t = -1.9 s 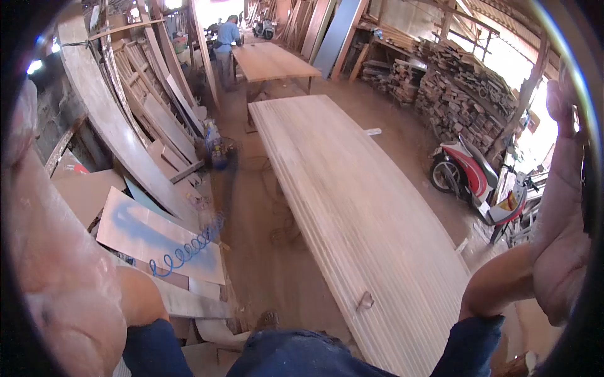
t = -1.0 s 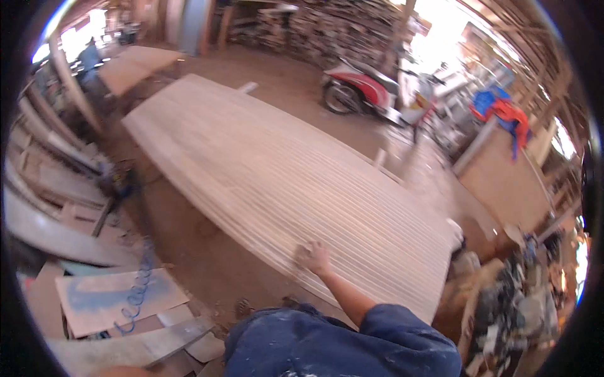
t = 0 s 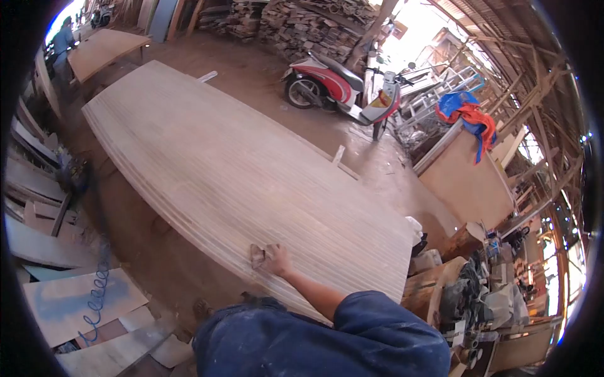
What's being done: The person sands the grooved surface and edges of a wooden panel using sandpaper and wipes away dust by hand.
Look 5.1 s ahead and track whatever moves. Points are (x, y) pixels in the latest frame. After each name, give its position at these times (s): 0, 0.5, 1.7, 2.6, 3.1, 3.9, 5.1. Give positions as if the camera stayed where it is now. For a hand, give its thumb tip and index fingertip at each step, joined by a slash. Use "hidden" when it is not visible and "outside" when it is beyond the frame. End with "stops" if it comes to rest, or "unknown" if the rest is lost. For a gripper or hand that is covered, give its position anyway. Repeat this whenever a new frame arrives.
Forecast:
folded piece of sandpaper: (259, 255) (255, 257) (254, 264) (269, 284) (221, 255) (169, 211) (163, 207)
right hand: (265, 255)/(267, 244) (254, 257)/(260, 248) (258, 257)/(262, 255) (270, 286)/(266, 277) (222, 255)/(220, 247) (171, 213)/(167, 206) (162, 210)/(163, 203)

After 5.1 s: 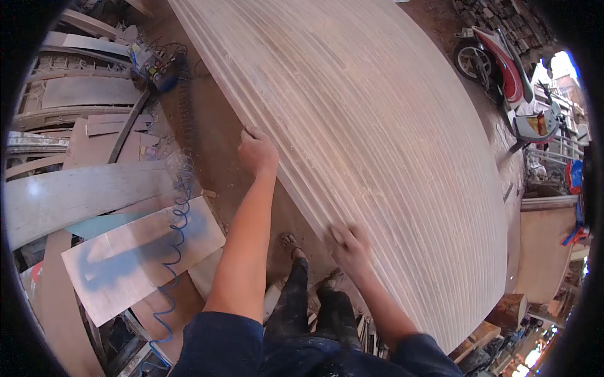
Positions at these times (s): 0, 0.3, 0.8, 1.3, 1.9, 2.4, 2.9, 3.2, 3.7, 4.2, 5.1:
folded piece of sandpaper: (333, 235) (293, 168) (310, 200) (335, 244) (333, 231) (369, 285) (389, 313) (385, 304) (408, 344) (410, 345) (308, 189)
left hand: (248, 125)/(252, 131) (249, 125)/(251, 134) (250, 125)/(251, 131) (249, 124)/(249, 128) (250, 124)/(251, 130) (249, 124)/(245, 125) (343, 264)/(346, 246) (369, 304)/(378, 291) (384, 326)/(394, 316) (381, 328)/(392, 317) (286, 182)/(291, 161)
right hand: (328, 235)/(334, 224) (299, 172)/(293, 155) (312, 202)/(311, 189) (335, 245)/(338, 232) (331, 236)/(333, 225) (364, 288)/(368, 279) (386, 317)/(389, 310) (380, 310)/(385, 302) (406, 344)/(410, 340) (407, 347)/(410, 343) (310, 194)/(306, 181)

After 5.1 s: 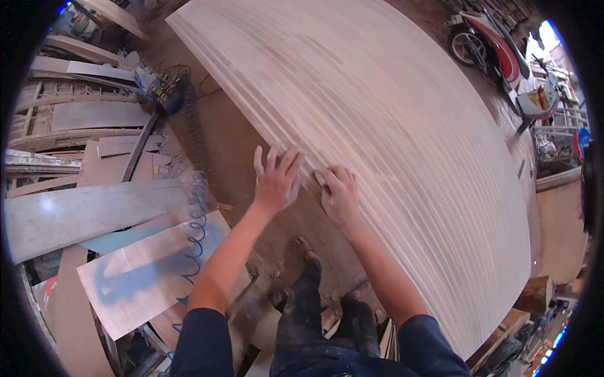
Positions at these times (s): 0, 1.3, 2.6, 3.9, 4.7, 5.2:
folded piece of sandpaper: (322, 179) (257, 109) (236, 76) (239, 82) (236, 79) (241, 84)
left hand: (299, 175)/(302, 153) (214, 59)/(209, 51) (206, 48)/(191, 49) stops
right hand: (324, 183)/(318, 171) (257, 116)/(257, 99) (241, 83)/(232, 71) (242, 87)/(235, 75) (238, 84)/(232, 72) (243, 89)/(238, 78)

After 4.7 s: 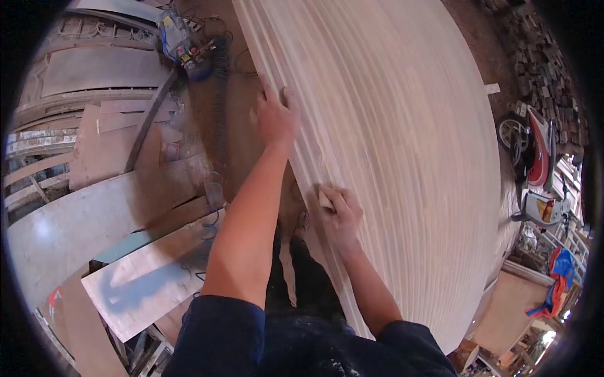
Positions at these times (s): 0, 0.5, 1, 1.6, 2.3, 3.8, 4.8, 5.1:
folded piece of sandpaper: (325, 198) (328, 207) (329, 211) (330, 213) (323, 194) (332, 211) (323, 201) (323, 203)

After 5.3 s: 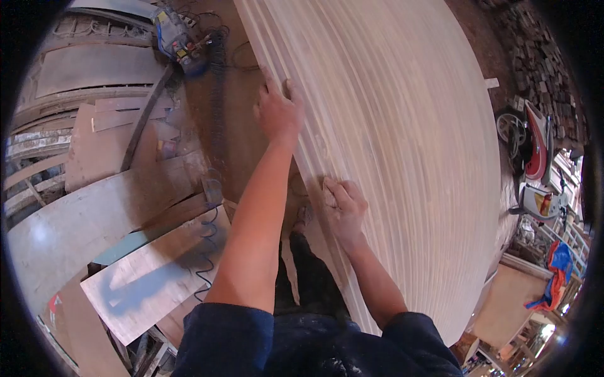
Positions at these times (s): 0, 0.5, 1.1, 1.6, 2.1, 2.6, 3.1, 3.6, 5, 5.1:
folded piece of sandpaper: (328, 193) (331, 202) (333, 199) (332, 198) (332, 213) (325, 195) (331, 200) (338, 203) (327, 186) (331, 201)
right hand: (329, 201)/(328, 184) (332, 204)/(331, 193) (331, 198)/(332, 188) (328, 196)/(330, 183) (332, 217)/(330, 199) (329, 203)/(332, 182) (331, 208)/(333, 193) (335, 206)/(334, 194) (326, 201)/(329, 183) (328, 212)/(331, 192)

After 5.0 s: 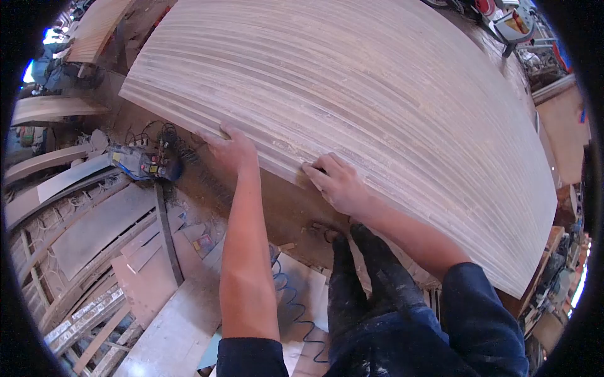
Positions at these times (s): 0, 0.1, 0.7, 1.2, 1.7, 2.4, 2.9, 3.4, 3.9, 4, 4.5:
folded piece of sandpaper: (311, 172) (326, 181) (319, 178) (342, 193) (305, 171) (378, 207) (317, 163) (480, 265) (502, 282) (499, 280) (454, 253)
left hand: (223, 125)/(199, 134) (223, 124)/(198, 133) (222, 125)/(195, 132) (223, 123)/(197, 132) (224, 125)/(199, 133) (220, 124)/(197, 136) (207, 126)/(186, 131) (453, 273)/(457, 260) (488, 290)/(495, 278) (482, 286)/(488, 273) (419, 247)/(421, 232)
right hand: (322, 185)/(309, 169) (332, 192)/(320, 174) (327, 190)/(319, 174) (348, 200)/(339, 183) (308, 177)/(301, 166) (378, 213)/(373, 202) (314, 180)/(311, 176) (478, 270)/(479, 265) (502, 283)/(503, 278) (499, 282)/(501, 277) (452, 255)/(451, 252)

